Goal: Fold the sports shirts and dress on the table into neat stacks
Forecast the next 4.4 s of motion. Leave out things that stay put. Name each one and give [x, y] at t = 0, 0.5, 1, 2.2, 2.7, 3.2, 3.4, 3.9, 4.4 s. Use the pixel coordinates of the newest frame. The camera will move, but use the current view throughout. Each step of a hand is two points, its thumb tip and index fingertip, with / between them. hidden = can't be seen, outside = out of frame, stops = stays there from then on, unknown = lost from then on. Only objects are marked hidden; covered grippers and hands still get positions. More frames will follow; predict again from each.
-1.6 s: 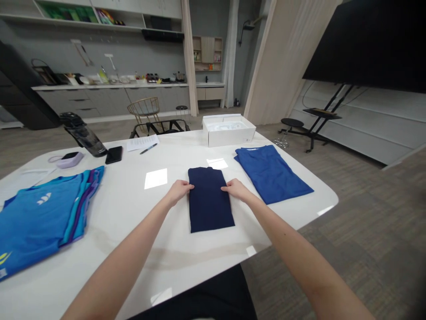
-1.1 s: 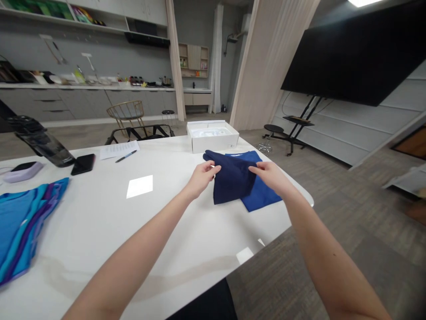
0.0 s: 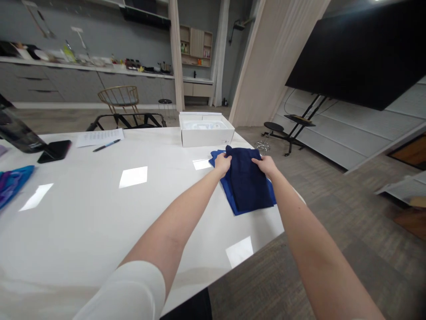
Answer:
folded navy garment: [249, 180] [241, 185] [239, 179] stops
blue Yantai marathon shirt: outside outside outside outside outside hidden outside [28, 231] [69, 242]
left hand: [231, 158]/[230, 158] [206, 172]/[209, 171] [119, 190]/[126, 186] outside outside outside [83, 191]/[88, 193] [90, 193]/[83, 189] [139, 184]/[137, 174]
right hand: [250, 162]/[253, 163] [234, 165]/[235, 163] [142, 199]/[142, 201] [126, 198]/[133, 199] [39, 234]/[50, 236] [44, 221]/[56, 219] [101, 207]/[109, 190] [141, 226]/[130, 220] outside/[96, 282]

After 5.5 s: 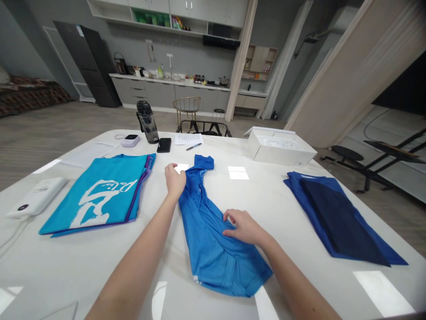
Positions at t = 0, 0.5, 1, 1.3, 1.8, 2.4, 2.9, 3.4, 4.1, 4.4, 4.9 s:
blue Yantai marathon shirt: [210, 227] [210, 226] [212, 221] [215, 225] [215, 226] [216, 222] [216, 220] [216, 216] [221, 216] stops
left hand: [183, 172]/[182, 166] [193, 177]/[196, 175] unknown
right hand: [224, 234]/[225, 222] [200, 193]/[203, 189] [229, 193]/[231, 196] [224, 190]/[222, 185] [212, 177]/[213, 180] [266, 174]/[266, 179] [232, 174]/[233, 169] [234, 172]/[238, 165] [236, 168]/[241, 162] unknown

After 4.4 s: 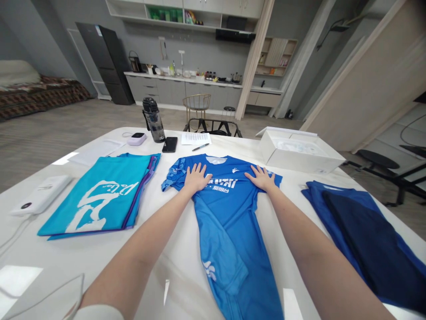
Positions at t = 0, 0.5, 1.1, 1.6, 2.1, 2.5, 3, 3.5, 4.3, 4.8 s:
blue Yantai marathon shirt: [228, 227] [230, 225] [231, 228] [227, 224] [228, 236] [226, 243] [224, 241] [222, 248] [219, 245] [218, 234]
left hand: [211, 174]/[205, 166] [211, 174]/[206, 165] [224, 206]/[226, 204] [225, 249]/[227, 242] [187, 309]/[202, 304] outside outside outside [204, 271]/[203, 241] [209, 199]/[204, 187]

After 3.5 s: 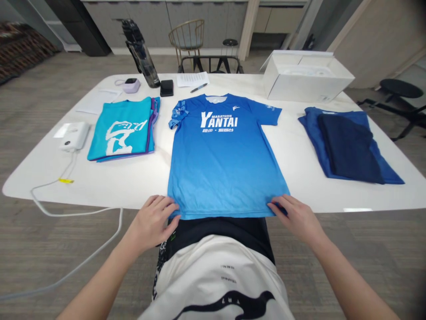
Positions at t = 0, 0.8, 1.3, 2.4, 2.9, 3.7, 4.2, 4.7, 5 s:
left hand: [177, 214]/[180, 211] [212, 169]/[210, 155] [211, 130]/[207, 122] [205, 110]/[198, 105] unknown
right hand: [271, 206]/[271, 205] [241, 171]/[239, 162] [231, 128]/[233, 122] [242, 109]/[248, 105] [246, 103]/[253, 100] [254, 103]/[258, 101] [258, 98]/[258, 98] [232, 102]/[236, 98] unknown

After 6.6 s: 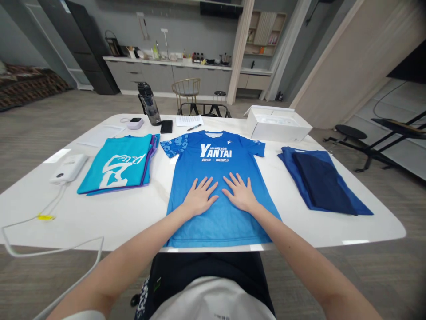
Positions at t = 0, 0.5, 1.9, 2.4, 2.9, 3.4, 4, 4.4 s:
left hand: [218, 197]/[218, 184] [205, 231]/[210, 214] [162, 251]/[169, 249] [201, 206]/[204, 192] [201, 193]/[199, 181] [206, 177]/[204, 168] [224, 141]/[223, 138] [228, 133]/[228, 131]
right hand: [223, 190]/[224, 177] [234, 229]/[229, 217] [287, 245]/[279, 241] [260, 210]/[257, 208] [250, 195]/[247, 185] [243, 177]/[243, 171] [257, 145]/[258, 143] [263, 144]/[265, 144]

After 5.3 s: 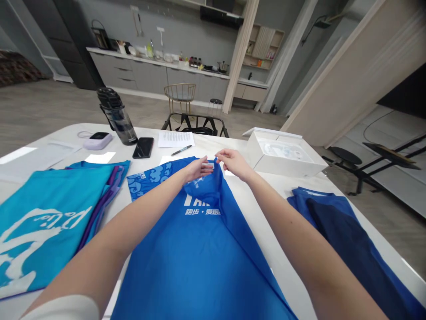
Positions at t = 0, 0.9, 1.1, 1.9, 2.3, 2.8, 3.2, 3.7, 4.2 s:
blue Yantai marathon shirt: [200, 236] [196, 238] [192, 237] [192, 241] [194, 246] [187, 261] [188, 262] [183, 270] [186, 275]
left hand: [208, 156]/[211, 162] [203, 167]/[203, 169] [192, 165]/[192, 164] [201, 192]/[199, 179] [200, 192]/[199, 179] [208, 217]/[214, 209] [215, 232]/[224, 227] [231, 253]/[235, 249] [235, 256]/[236, 254]
right hand: [220, 157]/[217, 159] [223, 154]/[222, 155] [223, 157]/[222, 156] [214, 193]/[215, 181] [215, 226]/[213, 209] [220, 237]/[219, 219] [236, 261]/[231, 252] [258, 310]/[252, 293] outside

